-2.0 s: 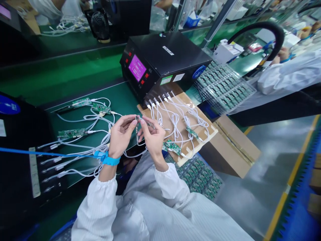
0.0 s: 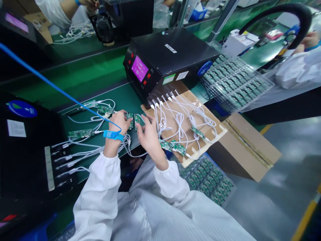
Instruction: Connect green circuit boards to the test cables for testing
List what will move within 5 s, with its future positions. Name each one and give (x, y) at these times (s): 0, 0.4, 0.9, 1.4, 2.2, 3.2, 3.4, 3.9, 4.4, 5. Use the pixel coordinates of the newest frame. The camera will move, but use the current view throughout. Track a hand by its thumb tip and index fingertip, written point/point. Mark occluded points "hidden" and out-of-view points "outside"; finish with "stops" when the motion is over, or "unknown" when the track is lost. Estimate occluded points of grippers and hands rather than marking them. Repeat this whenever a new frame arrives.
green circuit board: (129, 120) (128, 114) (124, 128) (124, 129) (122, 129) (126, 140) (124, 141) (127, 139) (126, 140) (123, 140)
white test cable: (129, 145) (129, 145) (128, 148) (131, 146) (131, 145) (121, 169) stops
left hand: (131, 119)/(129, 114) (128, 109)/(124, 110) (123, 122)/(117, 123) (124, 124)/(117, 124) (123, 126)/(116, 124) (119, 128)/(122, 132) (122, 129)/(124, 132) (124, 129)/(126, 132) (127, 131)/(125, 132) (124, 127)/(124, 131)
right hand: (138, 124)/(139, 116) (126, 150)/(128, 149) (128, 151)/(126, 151) (131, 147)/(128, 150) (130, 148)/(129, 142) (132, 134)/(133, 129) (134, 133)/(136, 132) (135, 131)/(135, 133) (131, 133)/(130, 133) (126, 122)/(125, 116)

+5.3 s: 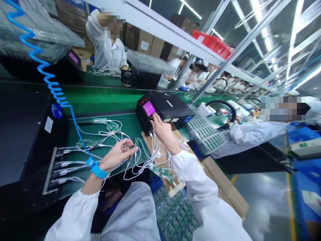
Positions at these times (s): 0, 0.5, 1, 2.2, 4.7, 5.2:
green circuit board: (135, 153) (136, 147) (135, 148) (130, 144) hidden hidden
left hand: (141, 147)/(133, 146) (136, 137)/(131, 139) (134, 138)/(130, 140) (135, 148)/(134, 145) unknown
right hand: (151, 120)/(153, 113) (134, 140)/(133, 139) (134, 139)/(133, 140) (150, 131)/(150, 123) unknown

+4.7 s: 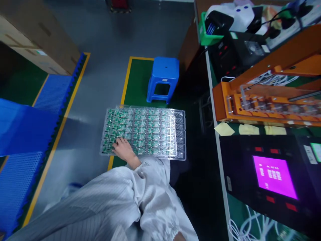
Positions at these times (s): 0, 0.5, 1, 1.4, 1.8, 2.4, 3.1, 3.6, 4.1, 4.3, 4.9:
right hand: (113, 149)/(116, 145) (121, 112)/(119, 113) unknown

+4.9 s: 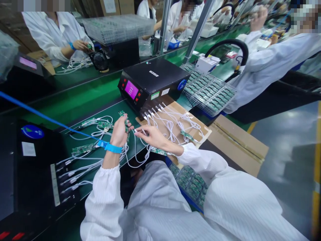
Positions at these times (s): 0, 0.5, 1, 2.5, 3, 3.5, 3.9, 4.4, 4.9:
green circuit board: (127, 125) (123, 132) (121, 135) (133, 132) (135, 132) (137, 131) (138, 127) stops
white test cable: (137, 159) (137, 158) (137, 159) (146, 152) (146, 152) (147, 152) (145, 150) stops
left hand: (125, 115)/(129, 115) (134, 132)/(130, 128) (132, 136)/(127, 132) (141, 123)/(135, 119) (142, 121)/(138, 121) (140, 118)/(137, 118) (141, 118)/(137, 119) (143, 123)/(140, 118) (143, 123)/(140, 118)
right hand: (134, 133)/(134, 132) (135, 135)/(133, 133) (135, 141)/(131, 138) (156, 120)/(154, 123) (155, 119)/(154, 123) unknown

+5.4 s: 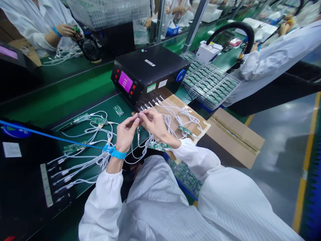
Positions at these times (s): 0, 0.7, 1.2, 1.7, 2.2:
green circuit board: (118, 110) (117, 110) (114, 110) (110, 109) (104, 108)
green circuit board: (138, 122) (135, 124) (131, 129) stops
left hand: (141, 119)/(139, 114) (123, 112)/(120, 112) (128, 110)/(122, 111) unknown
right hand: (139, 113)/(138, 116) (138, 116)/(138, 117) (132, 98)/(134, 87) (138, 150)/(136, 133) (150, 181)/(146, 174)

